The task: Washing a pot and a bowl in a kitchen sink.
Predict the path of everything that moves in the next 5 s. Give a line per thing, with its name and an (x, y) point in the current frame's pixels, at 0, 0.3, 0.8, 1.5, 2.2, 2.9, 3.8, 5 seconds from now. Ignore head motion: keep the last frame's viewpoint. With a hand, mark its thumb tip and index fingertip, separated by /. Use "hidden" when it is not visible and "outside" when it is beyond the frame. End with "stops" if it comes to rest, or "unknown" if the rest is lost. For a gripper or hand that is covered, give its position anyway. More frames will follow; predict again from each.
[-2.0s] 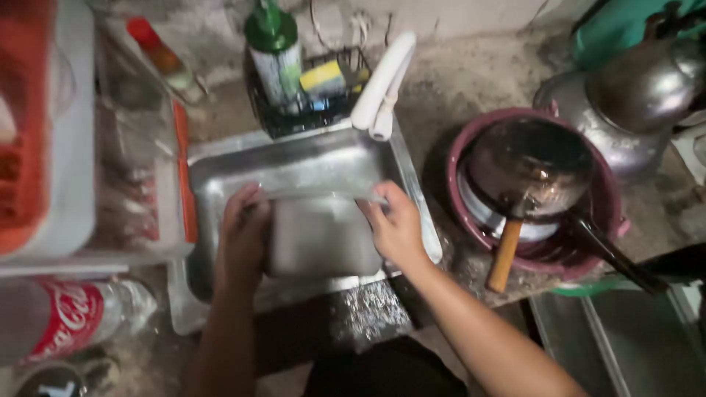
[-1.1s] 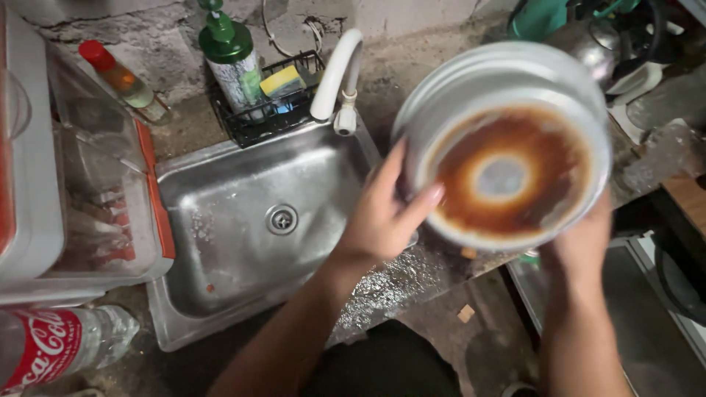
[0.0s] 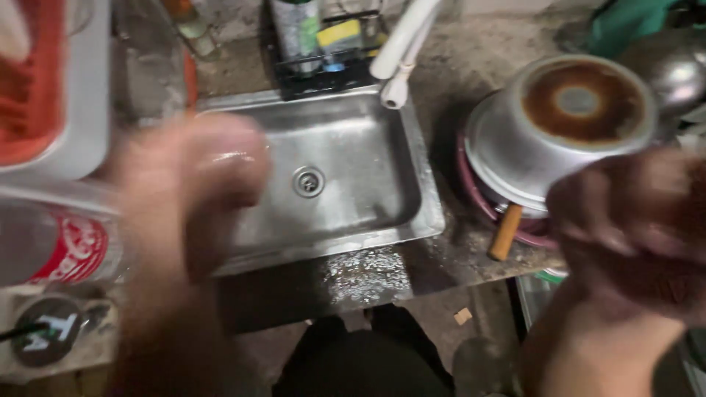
bowl-shaped metal wok with handle: hidden hidden hidden outside outside outside (295, 78) (329, 19)
left hand: (240, 153)/(246, 182) (304, 195)/(300, 171) (115, 371)/(114, 366) outside outside outside (307, 197)/(316, 205) (286, 60)/(288, 65)
right hand: (506, 166)/(518, 159) (340, 195)/(349, 177) (137, 377)/(126, 363) outside outside outside (395, 118)/(405, 100) outside

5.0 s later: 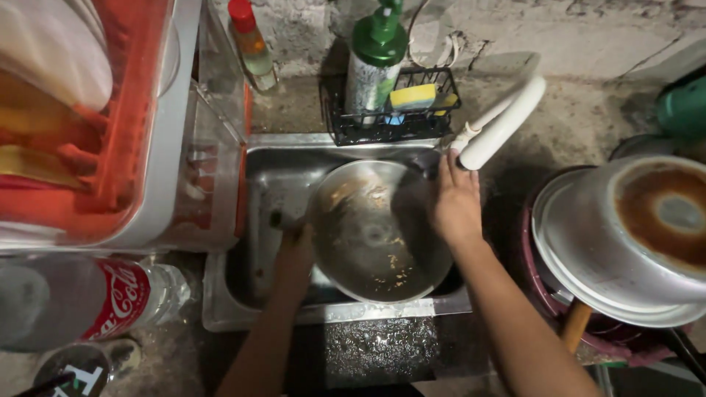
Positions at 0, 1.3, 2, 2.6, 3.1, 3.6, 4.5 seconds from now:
bowl-shaped metal wok with handle: (381, 232) (381, 198) (379, 198) (370, 184) (388, 174) (390, 186) (398, 189)
left hand: (304, 229)/(301, 223) (319, 187)/(312, 189) (324, 177)/(324, 164) (318, 168)/(314, 157) (324, 168)/(324, 168) (318, 183)/(314, 192) (328, 195)/(320, 200)
right hand: (432, 188)/(447, 155) (366, 184)/(370, 146) (390, 203)/(407, 180) (366, 245)/(369, 221) (422, 170)/(416, 172) (393, 201)/(410, 167) (339, 205)/(340, 171)

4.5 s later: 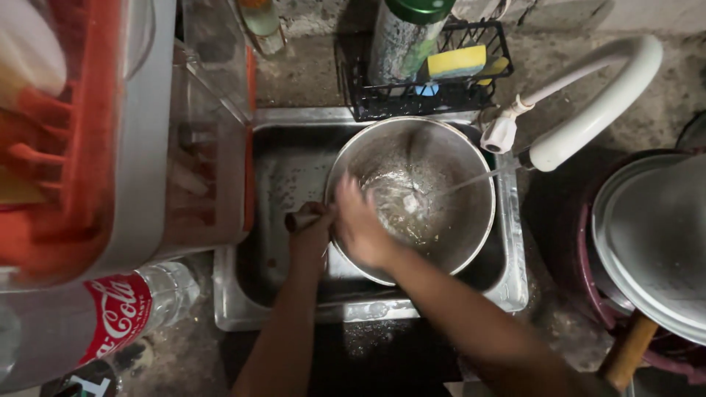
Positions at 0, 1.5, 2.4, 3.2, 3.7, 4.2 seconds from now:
bowl-shaped metal wok with handle: (410, 201) (381, 243) (407, 234) (368, 240) (376, 298) (376, 298)
yellow sponge with dark scouring side: (456, 62) (456, 62) (456, 62) (456, 62) (376, 172) (381, 174)
left hand: (332, 208)/(323, 213) (276, 205)/(295, 204) (353, 252)/(340, 255) (298, 260)/(291, 254) (312, 206)/(321, 183) (342, 131)/(368, 110)
right hand: (344, 221)/(343, 182) (421, 186)/(408, 177) (477, 152)/(459, 155) (402, 110)/(412, 91) (384, 161)/(366, 158) (390, 158)/(369, 153)

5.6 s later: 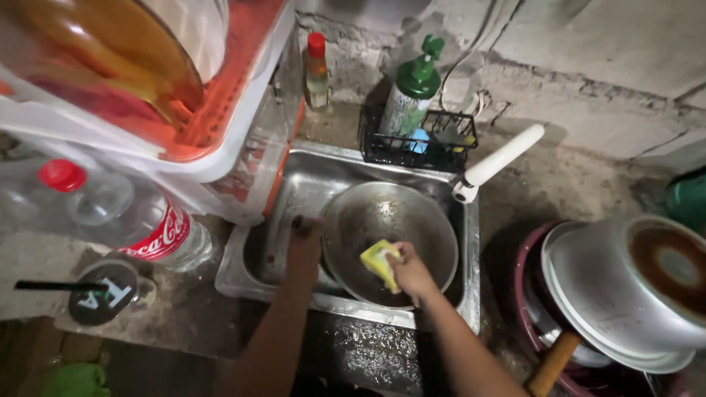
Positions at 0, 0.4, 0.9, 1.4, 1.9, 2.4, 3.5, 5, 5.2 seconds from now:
bowl-shaped metal wok with handle: (389, 243) (381, 240) (397, 227) (401, 229) (401, 241) (384, 233) (375, 224) (379, 229) (383, 235)
yellow sponge with dark scouring side: (382, 262) (366, 275) (355, 218) (359, 216) (398, 195) (349, 254) (392, 260) (390, 288) (345, 261)
left hand: (320, 224)/(316, 221) (336, 220)/(327, 211) (340, 215)/(330, 214) (343, 215)/(332, 216) (343, 224)/(336, 226) (337, 214)/(330, 214) (334, 206)/(334, 193) (334, 211)/(335, 202) (337, 212)/(334, 208)
right hand: (387, 256)/(390, 252) (370, 285)/(365, 269) (362, 224)/(358, 209) (367, 221)/(361, 201) (399, 198)/(394, 184) (348, 262)/(350, 251) (387, 265)/(390, 258) (400, 284)/(386, 283) (348, 273)/(344, 262)

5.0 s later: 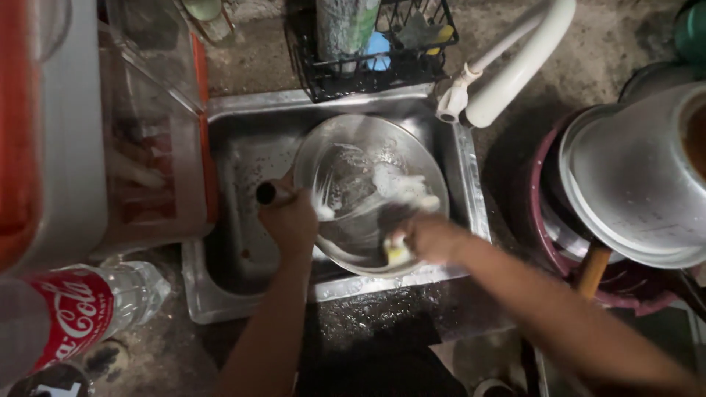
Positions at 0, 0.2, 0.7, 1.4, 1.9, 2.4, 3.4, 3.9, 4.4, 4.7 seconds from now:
bowl-shaped metal wok with handle: (371, 195) (376, 199) (367, 199) (369, 198) (366, 197) (373, 195) (383, 190) (380, 196) (384, 191) (378, 191)
yellow sponge with dark scouring side: (396, 250) (335, 240) (351, 254) (337, 242) (374, 225) (327, 191) (358, 261) (310, 201) (313, 172) (321, 211)
left hand: (302, 191)/(299, 179) (305, 190)/(299, 186) (298, 193)/(288, 195) (301, 193)/(294, 179) (294, 193)/(287, 193) (296, 195)/(289, 202) (301, 186)/(296, 194) (299, 192)/(291, 202) (303, 188)/(293, 202) (296, 188)/(286, 202)
right hand: (412, 247)/(394, 250) (348, 259)/(337, 247) (366, 262)/(363, 242) (358, 250)/(345, 235) (386, 237)/(380, 222) (351, 212)/(331, 188) (370, 261)/(342, 260) (325, 208)/(310, 193) (333, 187)/(330, 184) (338, 208)/(325, 201)

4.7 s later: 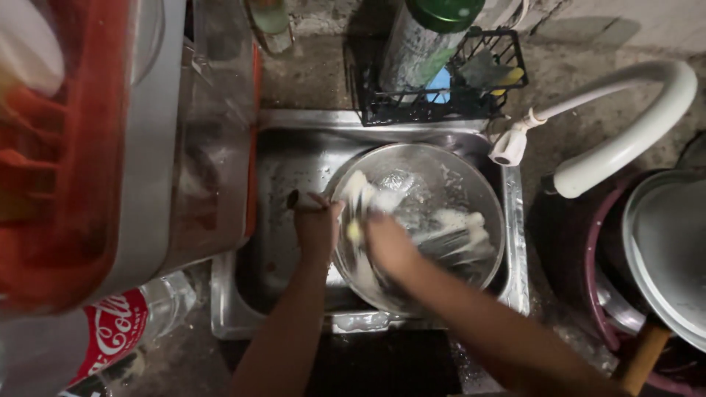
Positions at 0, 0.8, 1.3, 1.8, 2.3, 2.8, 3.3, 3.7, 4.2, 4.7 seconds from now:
yellow sponge with dark scouring side: (356, 230) (348, 218) (371, 215) (378, 219) (429, 231) (415, 180) (444, 233) (428, 161) (409, 187) (391, 195)
left hand: (342, 203)/(328, 213) (331, 202)/(332, 194) (341, 202)/(331, 211) (340, 206)/(330, 197) (342, 210)/(339, 192) (347, 219)/(345, 214) (351, 209)/(343, 199) (344, 209)/(333, 207) (344, 212)/(340, 201) (342, 216)/(341, 200)
right hand: (372, 233)/(363, 223) (357, 219)/(350, 211) (390, 221)/(388, 210) (395, 234)/(393, 228) (431, 239)/(414, 230) (415, 194)/(416, 174) (436, 242)/(449, 243) (423, 179)/(424, 179) (417, 189)/(416, 188) (398, 203)/(399, 199)

